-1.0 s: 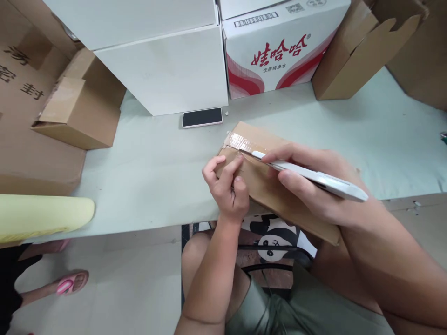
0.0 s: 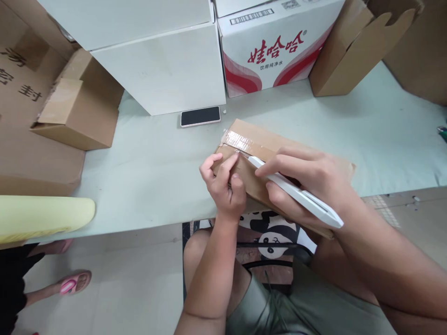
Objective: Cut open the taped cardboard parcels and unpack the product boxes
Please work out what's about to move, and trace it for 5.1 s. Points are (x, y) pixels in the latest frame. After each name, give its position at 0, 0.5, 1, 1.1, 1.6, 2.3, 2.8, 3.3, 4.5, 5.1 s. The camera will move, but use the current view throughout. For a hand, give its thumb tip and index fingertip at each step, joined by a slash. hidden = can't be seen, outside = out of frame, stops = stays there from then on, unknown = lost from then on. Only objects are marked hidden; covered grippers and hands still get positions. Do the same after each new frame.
brown cardboard parcel with clear tape: (269, 172) (269, 177) (277, 166) (278, 166) (274, 176) (280, 172) (279, 172) (292, 172) (301, 177) (342, 181)
white utility knife: (297, 193) (333, 187) (290, 188) (287, 187) (330, 188) (349, 139) (319, 141) stops
light blue and white product box: hidden hidden hidden hidden hidden hidden hidden (291, 156) (302, 159) (328, 185)
left hand: (234, 173)/(238, 156) (235, 174)/(237, 156) (234, 173)/(237, 157) (234, 173)/(237, 156) (234, 173)/(238, 155) (229, 169)/(234, 151) (226, 167)/(229, 150) (281, 182)/(284, 160) (311, 201)/(301, 215) (392, 247)/(345, 259)
right hand: (270, 183)/(265, 187) (287, 177)/(279, 178) (261, 179)/(253, 179) (261, 181)/(254, 182) (287, 175)/(284, 180) (337, 134)/(338, 124) (343, 204)/(323, 155) (339, 163)/(319, 153) (328, 171)/(316, 145) (363, 196)/(364, 170)

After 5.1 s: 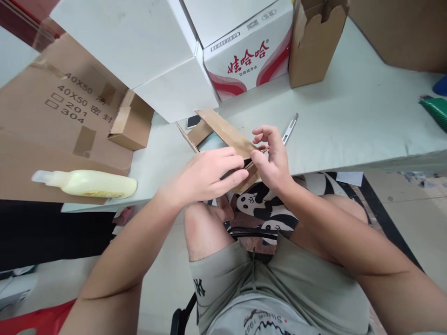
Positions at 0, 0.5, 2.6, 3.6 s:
brown cardboard parcel with clear tape: (222, 141) (225, 154) (212, 151) (223, 150)
light blue and white product box: (212, 143) hidden (217, 151) (218, 142)
right hand: (254, 154)/(252, 137) (263, 162)/(249, 167) (258, 158)/(247, 165) (259, 154)/(245, 160)

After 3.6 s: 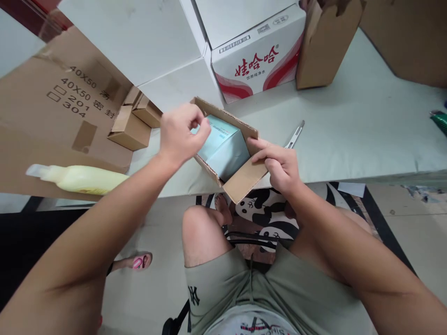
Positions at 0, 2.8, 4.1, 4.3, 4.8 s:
brown cardboard parcel with clear tape: (229, 156) (211, 116) stops
light blue and white product box: (222, 147) (297, 170) outside (332, 60) (317, 50)
left hand: (207, 124)/(208, 132) (271, 211)/(260, 163) (211, 78)/(211, 57) (252, 186)/(252, 188) (266, 181)/(260, 184)
right hand: (266, 162)/(250, 168) (306, 211)/(302, 188) outside (381, 52)/(360, 79) (338, 43)/(342, 46)

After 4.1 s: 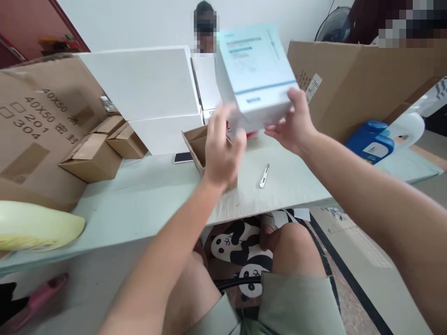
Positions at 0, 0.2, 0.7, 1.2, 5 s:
light blue and white product box: (255, 76) (284, 134) (271, 126) (251, 124) hidden
left hand: (240, 136)/(239, 126) (248, 210)/(248, 213) (253, 210)/(248, 212) (253, 210)/(246, 216) (239, 187)/(236, 195)
right hand: (283, 93)/(267, 108) (305, 136)/(298, 145) (282, 125)/(284, 127) (247, 137)/(248, 139) unknown

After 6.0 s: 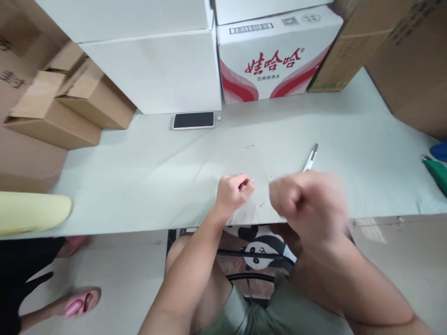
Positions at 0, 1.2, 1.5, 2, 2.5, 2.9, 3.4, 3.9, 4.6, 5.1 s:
white utility knife: (310, 158) (310, 158) (310, 158) (310, 158) (310, 158) (312, 152) (317, 149) (313, 166) (302, 211) (298, 207)
narrow brown cardboard parcel: (99, 97) (94, 95) (96, 104) (152, 170) (215, 159) (211, 176) (228, 192) (241, 212) (238, 212) (237, 211)
left hand: (252, 179)/(242, 192) (111, 107)/(74, 98) (112, 110)/(78, 100) (196, 180)/(174, 182) (173, 152)/(172, 138) (185, 166)/(176, 154) (205, 181)/(189, 166) (222, 192)/(213, 190) (215, 194)/(222, 181) (215, 193)/(222, 181)
right hand: (294, 181)/(297, 224) (231, 189)/(243, 200) (232, 190)/(243, 200) (246, 188)/(254, 197) (258, 178)/(260, 155) (280, 168)/(279, 160) (312, 154)/(303, 146) unknown

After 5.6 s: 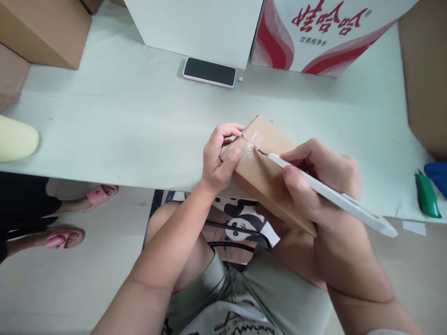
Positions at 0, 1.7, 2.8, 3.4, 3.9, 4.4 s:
white utility knife: (328, 193) (384, 154) (329, 141) stops
narrow brown cardboard parcel: (271, 172) (287, 178) (292, 161) (290, 163) (291, 165) (287, 160)
yellow WATER product box: hidden (288, 160) (289, 162) (290, 168) (295, 172) (267, 161)
left hand: (242, 152)/(242, 139) (244, 151)/(240, 150) (225, 155)/(240, 163) (220, 164)/(243, 152) (240, 122)/(237, 116) (284, 144)/(262, 148)
right hand: (276, 168)/(280, 171) (346, 144)/(354, 132) (324, 193)/(302, 175) (339, 209)/(317, 187) (331, 204)/(319, 186) (330, 198)/(321, 182)

